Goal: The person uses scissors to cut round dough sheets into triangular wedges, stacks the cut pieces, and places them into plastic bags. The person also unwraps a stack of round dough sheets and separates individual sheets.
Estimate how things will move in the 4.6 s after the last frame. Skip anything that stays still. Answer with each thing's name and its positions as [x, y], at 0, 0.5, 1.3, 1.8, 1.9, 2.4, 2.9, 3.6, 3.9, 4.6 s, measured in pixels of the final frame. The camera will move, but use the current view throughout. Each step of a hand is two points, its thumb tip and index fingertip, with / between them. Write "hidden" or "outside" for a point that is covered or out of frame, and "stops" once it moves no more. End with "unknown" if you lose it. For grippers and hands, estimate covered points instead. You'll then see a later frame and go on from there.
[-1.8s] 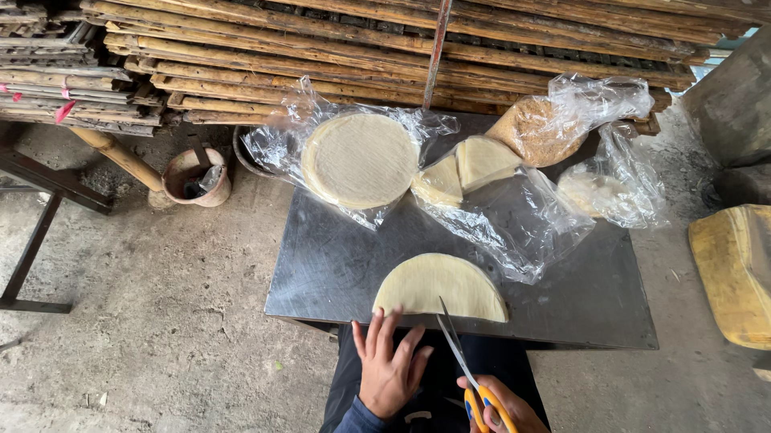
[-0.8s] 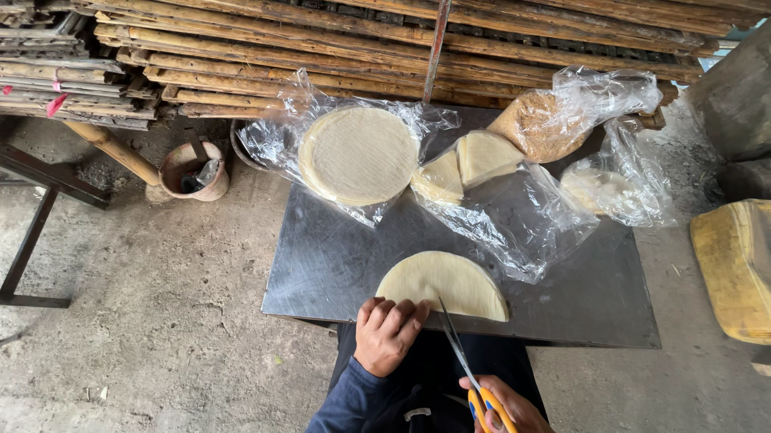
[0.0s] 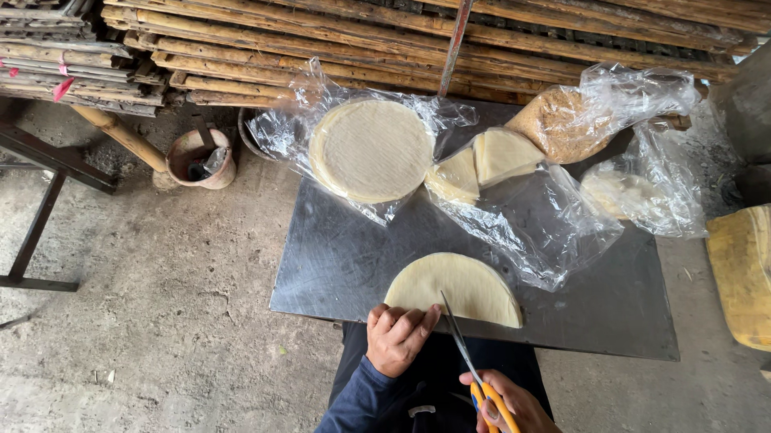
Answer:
orange-handled scissors: [477, 376] [476, 369] [470, 369] [472, 366] [473, 361] [469, 365] [463, 345] [462, 348] [460, 336] [456, 335]
left hand: [428, 320]/[439, 306] [425, 335]/[430, 323] [427, 317]/[433, 301] [424, 315]/[431, 299] [424, 316]/[431, 299] [424, 310]/[432, 294] [427, 314]/[435, 300] stops
right hand: [486, 396]/[469, 379] [476, 385]/[470, 378] [476, 379]/[466, 384] [477, 378]/[462, 377] [477, 373]/[463, 374] [480, 375]/[458, 381] [471, 355]/[450, 363] [458, 359]/[453, 371] [462, 342]/[447, 355] [451, 345]/[452, 362]

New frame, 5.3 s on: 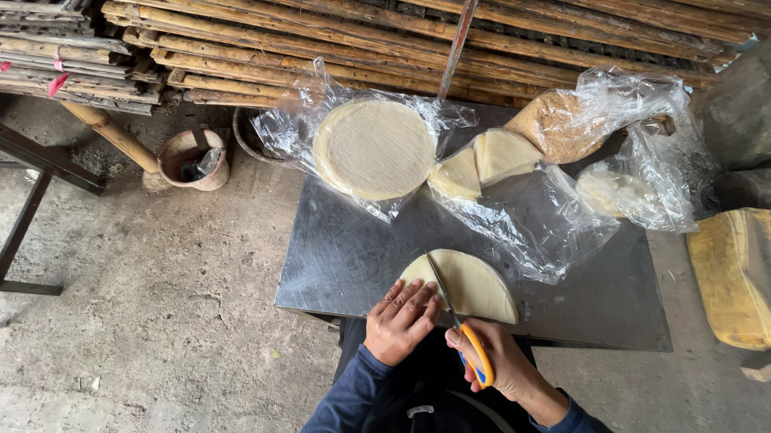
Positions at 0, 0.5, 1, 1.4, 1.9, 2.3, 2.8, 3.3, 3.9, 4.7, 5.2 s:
orange-handled scissors: [457, 321] [455, 315] [454, 315] [455, 311] [489, 348] [528, 372] [523, 372] [534, 375] [538, 382] [528, 384] [534, 382]
small wedge of dough sheets: hidden hidden hidden hidden [423, 293] [425, 289] [425, 284] [388, 280] [376, 284] stops
left hand: [434, 306]/[436, 300] [432, 307]/[436, 299] [434, 305]/[437, 299] [432, 309]/[438, 298] [398, 302]/[391, 281] [419, 298]/[398, 277] [412, 289]/[396, 264] [396, 269]/[383, 232] [441, 278]/[432, 249] [463, 271]/[458, 254] [442, 298]/[426, 274]
right hand: [451, 331]/[454, 350] [455, 319]/[450, 341] [446, 325]/[454, 343] [448, 316]/[450, 336] [497, 364]/[484, 370] [531, 393]/[517, 385] [525, 391]/[511, 385] [533, 397]/[521, 387] [533, 407]/[526, 396] [522, 410]/[516, 396] [531, 413]/[523, 400]

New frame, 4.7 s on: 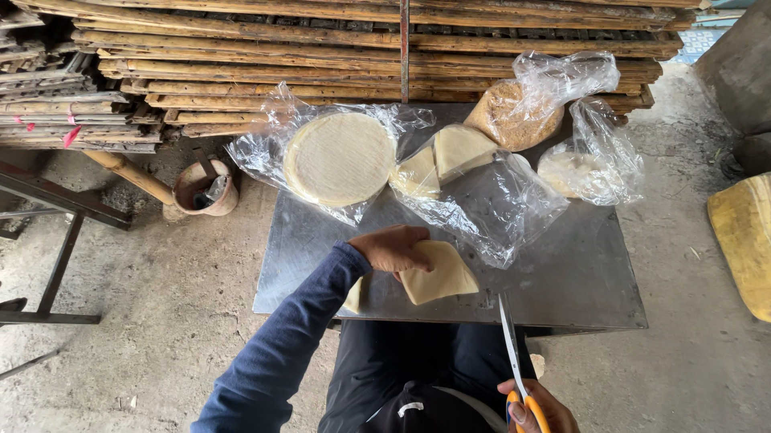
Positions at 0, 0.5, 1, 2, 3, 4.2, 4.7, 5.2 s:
orange-handled scissors: [518, 378] [523, 375] [479, 388] [468, 376] [438, 336] [436, 338] [437, 338] [431, 323]
main stack of cut dough sheets: [435, 273] [426, 285] [415, 287] [408, 259] [396, 258] stops
left hand: [430, 268]/[429, 253] [412, 296]/[399, 275] [403, 302]/[367, 269] [394, 278]/[377, 252] [385, 303]/[379, 283] [393, 301]/[396, 284] [394, 295]/[389, 279] [390, 301]/[392, 281]
right hand: [511, 404]/[509, 391] [519, 406]/[516, 395] [486, 419]/[479, 412] [470, 392]/[459, 396] [439, 348]/[435, 360] [427, 348]/[436, 363] [432, 350]/[440, 363] [430, 328]/[432, 351]

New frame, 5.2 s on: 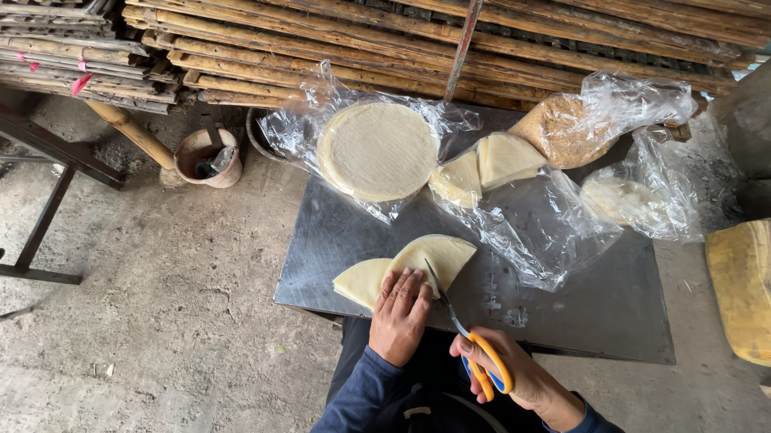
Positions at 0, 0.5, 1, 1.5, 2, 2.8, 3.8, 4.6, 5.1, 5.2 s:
orange-handled scissors: [461, 330] [459, 328] [456, 317] [452, 315] [452, 301] [453, 296] [440, 281] [682, 354] [639, 296] [638, 297]
left hand: [421, 301]/[427, 282] [421, 302]/[427, 284] [421, 303]/[426, 284] [425, 302]/[426, 285] [424, 301]/[426, 286] [424, 302]/[427, 286] [422, 303]/[427, 286] [387, 265]/[371, 244] [415, 271]/[397, 250] [417, 271]/[399, 251]
right hand: [463, 335]/[458, 357] [451, 338]/[455, 354] [458, 325]/[455, 345] [444, 322]/[453, 342] [451, 307]/[453, 331] [448, 304]/[457, 324] [439, 290]/[449, 311] [648, 378]/[663, 352] [615, 323]/[654, 294] [617, 327]/[653, 291]

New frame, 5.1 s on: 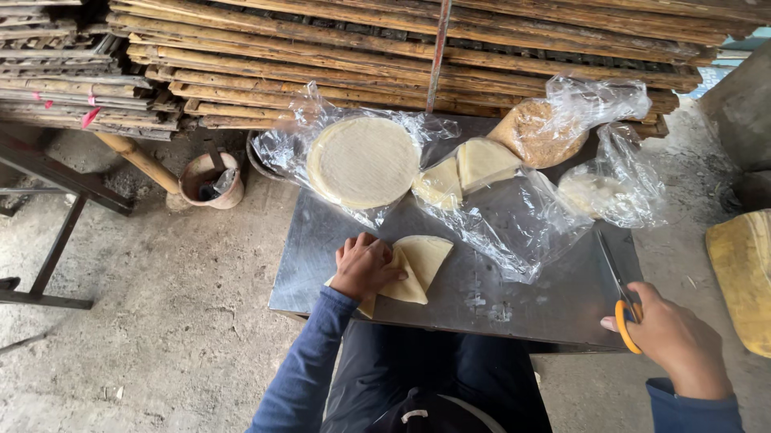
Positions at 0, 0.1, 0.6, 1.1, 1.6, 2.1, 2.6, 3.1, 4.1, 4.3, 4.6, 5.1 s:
main stack of cut dough sheets: [417, 265] [416, 265] [418, 271] [432, 280] [425, 266] [421, 263] [419, 263] [423, 267] [360, 283] [352, 285] [353, 284] [359, 288]
left hand: [405, 277]/[386, 259] [406, 278]/[388, 259] [405, 287]/[398, 258] [446, 263]/[449, 234] [424, 253]/[415, 240] [408, 242]/[401, 232] [400, 256]/[394, 232] [415, 275]/[415, 243] [350, 279]/[339, 259] [340, 282]/[329, 265] [346, 284]/[330, 264] [355, 298]/[336, 277]
right hand: [602, 321]/[639, 291] [603, 325]/[637, 288] [623, 338]/[645, 299] [445, 280]/[453, 235] [433, 254]/[436, 239] [428, 264]/[441, 237] [424, 264]/[433, 243] [425, 269]/[431, 240] [365, 277]/[363, 260] [354, 277]/[351, 258] [356, 278]/[354, 257] [362, 291]/[363, 260]

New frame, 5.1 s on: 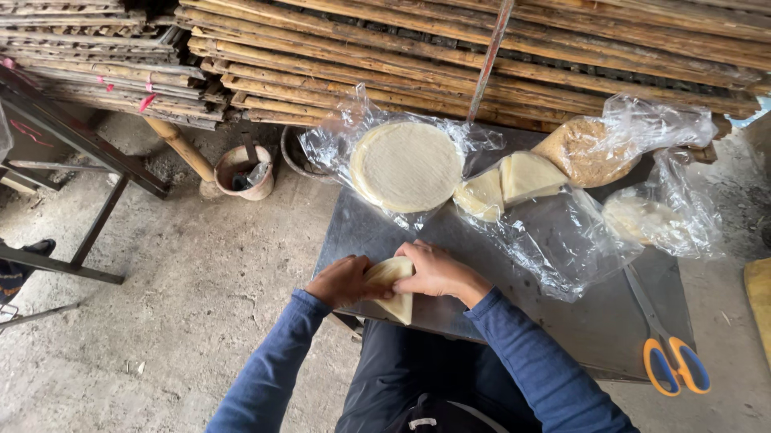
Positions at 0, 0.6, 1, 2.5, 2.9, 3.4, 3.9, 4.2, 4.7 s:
main stack of cut dough sheets: [395, 286] [398, 288] [479, 315] [497, 319] [540, 370] [630, 330] [586, 262] [539, 279] [525, 264]
clear plastic bag with dough wedges: [538, 224] [538, 224] [538, 224] [538, 224] [538, 224] [534, 216] [539, 216] [537, 224] [543, 242]
left hand: [390, 296]/[370, 274] [395, 297]/[384, 259] [472, 314]/[485, 261] [495, 314]/[494, 295] [548, 380]/[543, 331] [601, 310]/[562, 262] [583, 292]/[572, 286] [581, 301]/[575, 293] [580, 330]/[573, 322]
right hand: [397, 289]/[398, 259] [404, 293]/[404, 263] [485, 315]/[468, 291] [506, 332]/[535, 301] [551, 378]/[533, 333] [660, 322]/[648, 309] [601, 265]/[610, 261] [550, 286]/[560, 265] [523, 246]/[532, 240]

